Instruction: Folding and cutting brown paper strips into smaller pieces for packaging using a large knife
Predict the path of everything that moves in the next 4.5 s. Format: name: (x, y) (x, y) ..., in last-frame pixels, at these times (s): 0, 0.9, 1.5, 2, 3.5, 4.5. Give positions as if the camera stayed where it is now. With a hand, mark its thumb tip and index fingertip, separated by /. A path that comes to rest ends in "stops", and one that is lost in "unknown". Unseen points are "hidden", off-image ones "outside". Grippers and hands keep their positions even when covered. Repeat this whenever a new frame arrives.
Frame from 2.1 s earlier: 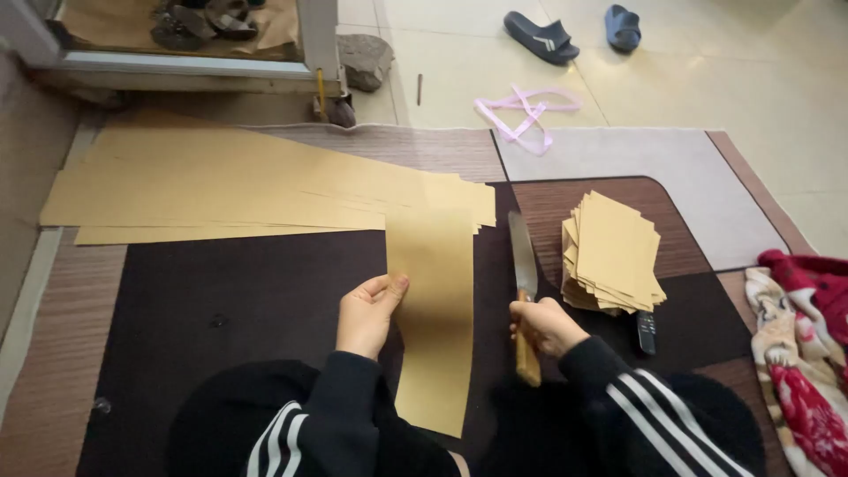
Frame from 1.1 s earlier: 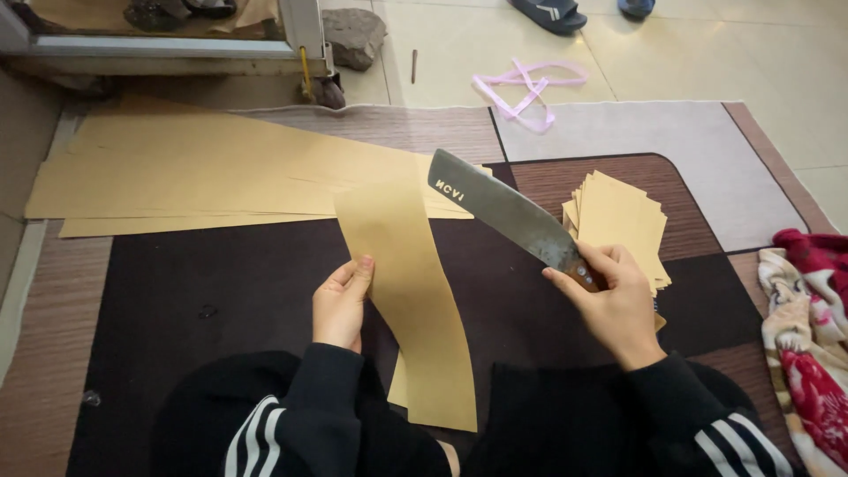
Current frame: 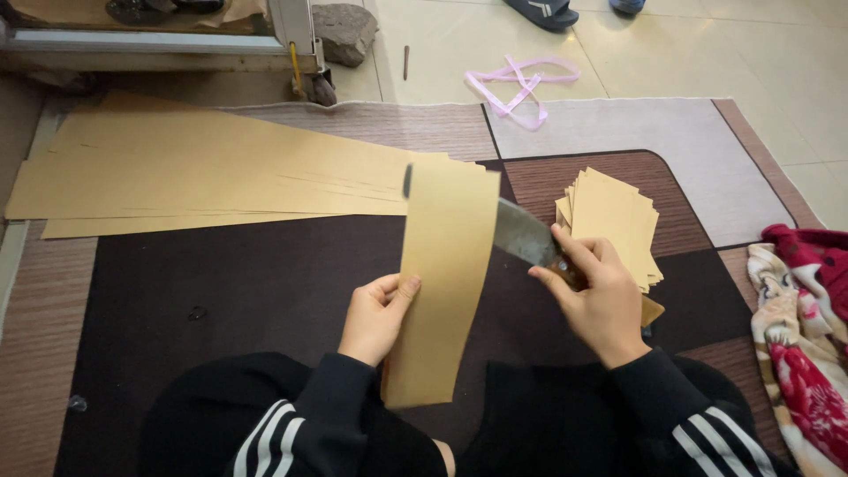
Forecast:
large knife with wooden handle: (533, 241) (555, 236) (545, 247) (500, 256) stops
brown paper strip: (441, 281) (454, 308) (426, 283) (453, 282) (453, 253) (482, 310)
left hand: (417, 280)/(419, 280) (422, 283)/(431, 286) (385, 276)/(395, 277) (418, 287)/(421, 283) (421, 284)/(407, 270) (454, 315)/(457, 305)
right hand: (532, 272)/(553, 228) (548, 261)/(572, 233) (547, 279)/(562, 261) (494, 278)/(493, 286) (491, 317)/(490, 321) (501, 280)/(507, 239)

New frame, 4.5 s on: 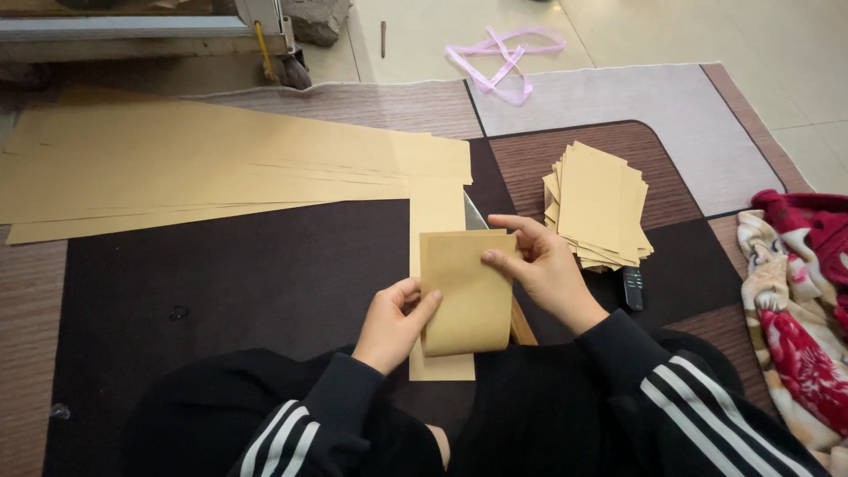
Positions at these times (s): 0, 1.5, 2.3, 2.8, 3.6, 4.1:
brown paper strip: (466, 291) (477, 299) (472, 316) (475, 319) (472, 306) (472, 259)
left hand: (439, 298)/(442, 287) (444, 299)/(456, 299) (432, 283)/(442, 276) (433, 283)/(444, 275) (455, 321)/(452, 315) (405, 273)/(406, 271)
right hand: (484, 260)/(489, 218) (492, 246)/(495, 236) (483, 266)/(484, 256) (482, 265)/(484, 254) (492, 246)/(493, 255) (532, 212)/(527, 220)

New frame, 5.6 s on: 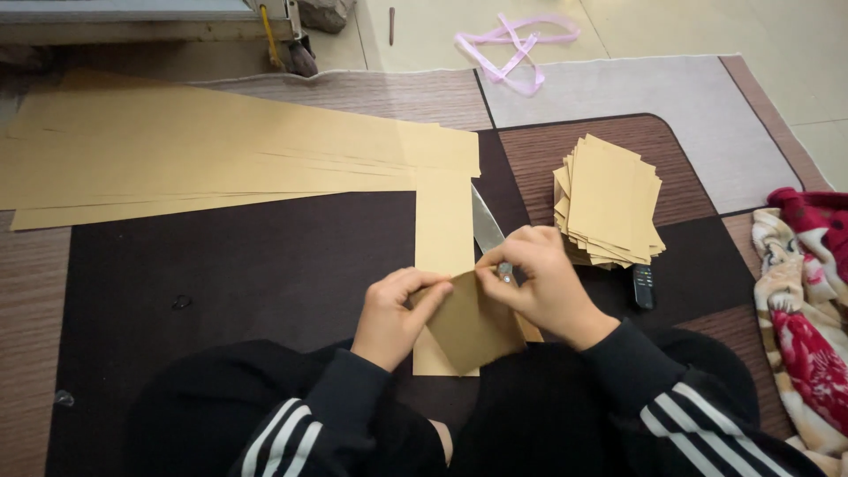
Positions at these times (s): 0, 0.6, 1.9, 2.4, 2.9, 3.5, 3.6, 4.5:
large knife with wooden handle: (492, 238) (492, 238) (492, 238) (494, 252) (577, 180) (507, 220) (505, 231) (517, 221)
brown paper strip: (472, 322) (458, 309) (473, 272) (418, 228) (373, 234) (373, 214) (379, 216) (439, 231)
left hand: (449, 289)/(450, 284) (439, 289)/(439, 286) (425, 281)/(425, 275) (407, 258)/(412, 257) (391, 257)/(406, 251) (364, 250)/(368, 245) (366, 249)/(367, 242) (410, 263)/(416, 286)
right hand: (480, 274)/(483, 272) (519, 235)/(518, 237) (550, 189)/(524, 208) (494, 286)/(516, 264) (588, 224)/(613, 195) (531, 255)/(547, 211) (528, 261)/(536, 219) (519, 246)/(532, 210)

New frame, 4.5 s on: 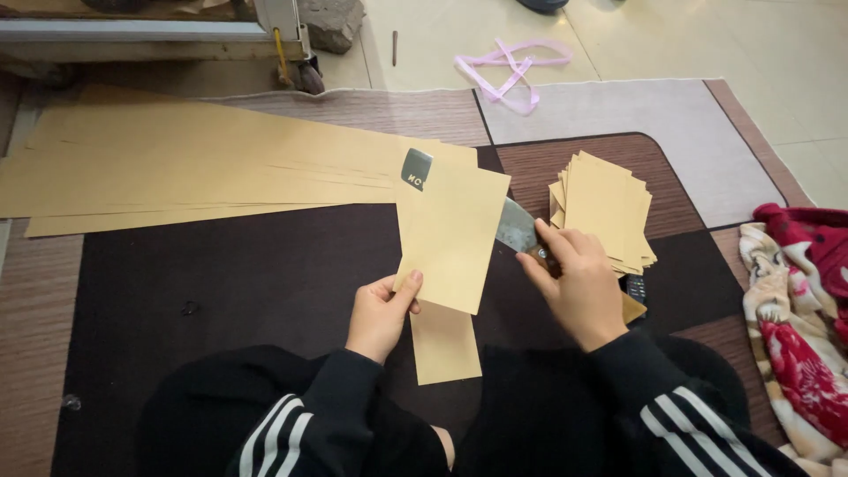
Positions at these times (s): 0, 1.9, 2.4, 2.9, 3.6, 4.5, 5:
brown paper strip: (453, 236) (619, 178) (627, 195) stops
brown paper strip: (445, 338) (445, 338) (445, 338) (481, 237) (476, 209) (406, 239) (416, 246)
right hand: (524, 257)/(536, 223) (630, 201)/(637, 198) (568, 178)/(585, 166) (455, 268)/(479, 254) (452, 232)/(449, 240) (460, 267)/(454, 271) (463, 278)/(459, 272)

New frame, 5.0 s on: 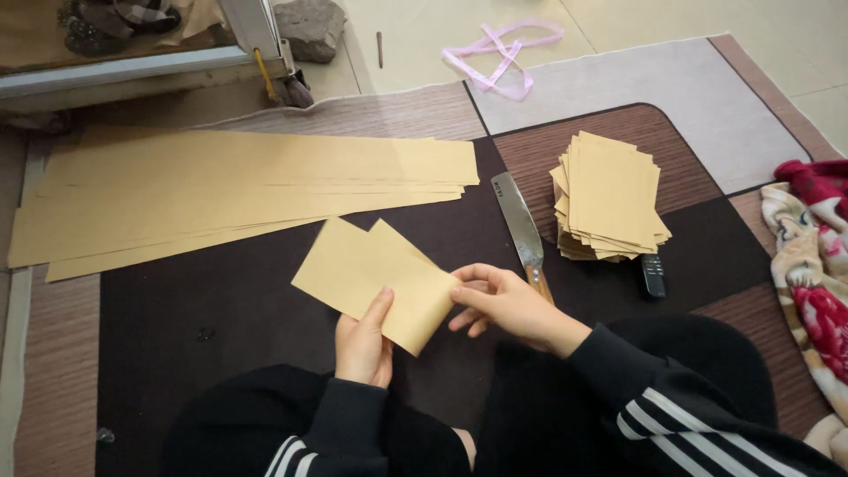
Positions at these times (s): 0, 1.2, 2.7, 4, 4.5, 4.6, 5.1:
brown paper strip: (378, 281) (462, 322) (463, 321) (467, 325) (467, 324) (467, 324) (470, 309)
left hand: (389, 288)/(373, 284) (435, 303)/(436, 295) (434, 300)/(439, 295) (439, 303)/(445, 297) (440, 303)/(447, 297) (440, 303)/(446, 297) (458, 315)/(454, 311)
right hand: (453, 289)/(451, 282) (467, 273)/(466, 250) (470, 273)/(466, 263) (467, 269)/(461, 263) (468, 272)/(462, 267) (468, 271)/(462, 267) (485, 254)/(480, 254)

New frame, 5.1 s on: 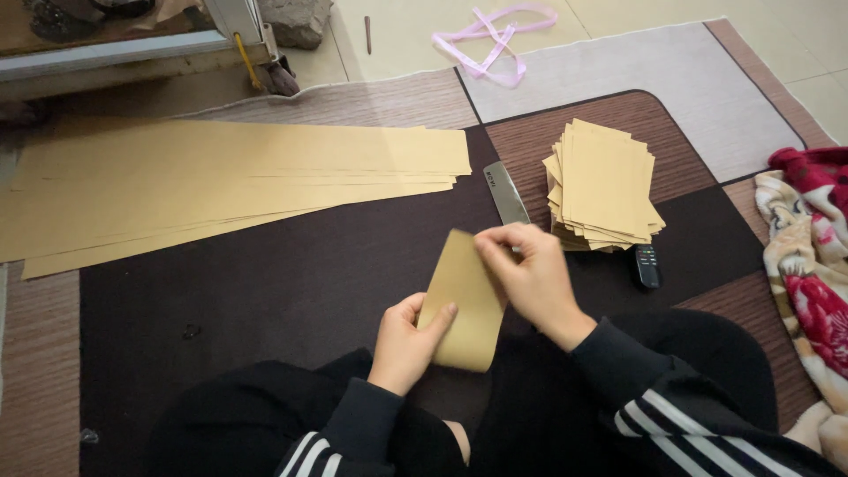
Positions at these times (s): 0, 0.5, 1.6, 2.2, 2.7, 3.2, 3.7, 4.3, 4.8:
brown paper strip: (466, 301) (450, 271) (426, 272) (457, 330) (465, 363) (454, 344) (460, 302) (440, 299) (441, 288)
left hand: (455, 307)/(450, 303) (393, 279)/(398, 281) (338, 266)/(354, 276) (426, 288)/(420, 295) (448, 307)/(441, 302) (434, 302)/(437, 298) (405, 299)/(406, 297) (412, 298)/(416, 301) (396, 289)/(400, 292)
right hand: (482, 245)/(477, 245) (506, 223)/(502, 219) (492, 230)/(491, 230) (468, 255)/(461, 243) (444, 295)/(446, 300) (449, 288)/(451, 290) (476, 256)/(480, 261) (453, 283)/(444, 269) (468, 258)/(467, 257)

